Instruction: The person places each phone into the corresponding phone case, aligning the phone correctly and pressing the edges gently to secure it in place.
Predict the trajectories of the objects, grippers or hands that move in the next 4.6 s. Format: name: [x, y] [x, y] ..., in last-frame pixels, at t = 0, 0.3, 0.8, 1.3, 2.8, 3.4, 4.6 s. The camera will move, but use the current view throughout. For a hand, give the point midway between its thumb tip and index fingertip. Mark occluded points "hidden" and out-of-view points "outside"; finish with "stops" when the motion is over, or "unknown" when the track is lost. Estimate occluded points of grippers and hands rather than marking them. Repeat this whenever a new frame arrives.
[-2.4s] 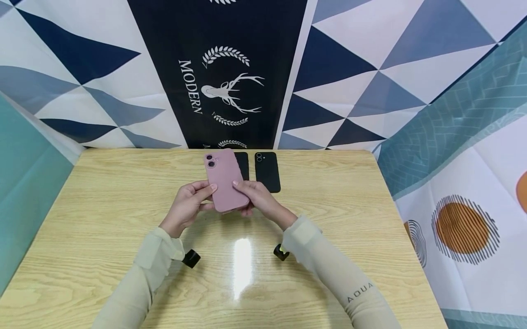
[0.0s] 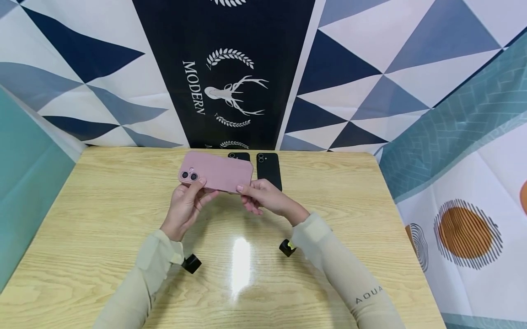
phone in pink case: [216, 173] [215, 173] [216, 173] [214, 171] [221, 177] [229, 194] [228, 196]
left hand: [214, 175] [214, 176] [214, 175] [213, 174] [223, 188] [227, 201] [226, 194]
right hand: [251, 196] [252, 196] [252, 194] [248, 194] [250, 183] [253, 179] [259, 181]

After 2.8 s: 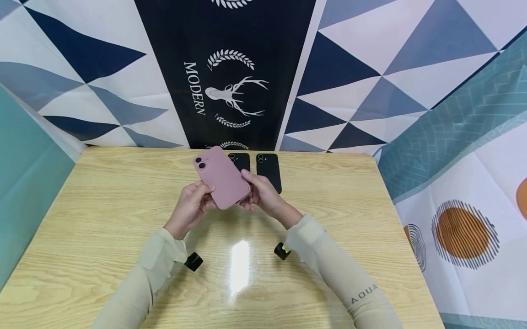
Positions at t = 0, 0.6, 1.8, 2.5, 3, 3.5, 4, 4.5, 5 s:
phone in pink case: [221, 177] [230, 194] [228, 196] [235, 177] [234, 174] [240, 175] [241, 174] stops
left hand: [223, 188] [228, 201] [226, 194] [229, 198] [228, 194] [229, 195] [228, 193] [233, 193] [238, 198]
right hand: [251, 183] [253, 179] [259, 181] [267, 174] [265, 172] [245, 194] [245, 191] [242, 185] [247, 181]

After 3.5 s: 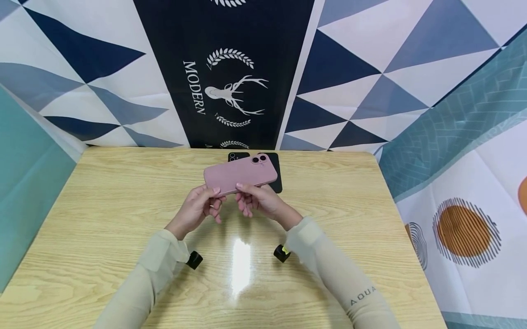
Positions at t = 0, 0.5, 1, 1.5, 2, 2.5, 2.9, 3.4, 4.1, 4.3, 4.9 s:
phone in pink case: [240, 175] [241, 173] [242, 169] [243, 169] [241, 181] [237, 189] [231, 182] [227, 178] [226, 183] [226, 183] [221, 181]
left hand: [229, 194] [229, 192] [233, 193] [239, 197] [229, 184] [229, 191] [223, 188] [221, 185] [222, 190] [221, 190] [217, 186]
right hand: [245, 193] [245, 190] [242, 184] [247, 180] [252, 192] [249, 197] [252, 183] [254, 171] [251, 177] [250, 178] [245, 179]

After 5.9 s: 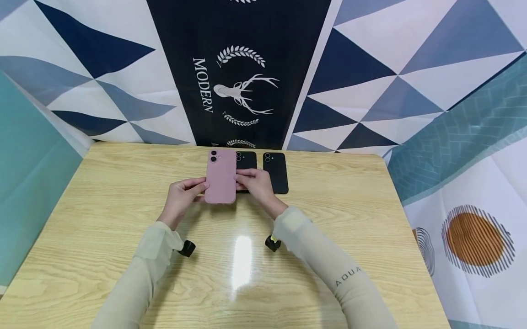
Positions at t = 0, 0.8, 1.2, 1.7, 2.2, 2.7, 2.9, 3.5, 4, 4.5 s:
right hand: [243, 174] [239, 169] [239, 167] [237, 168] [238, 171] [237, 171] [237, 171] [236, 171] [234, 176] [230, 184]

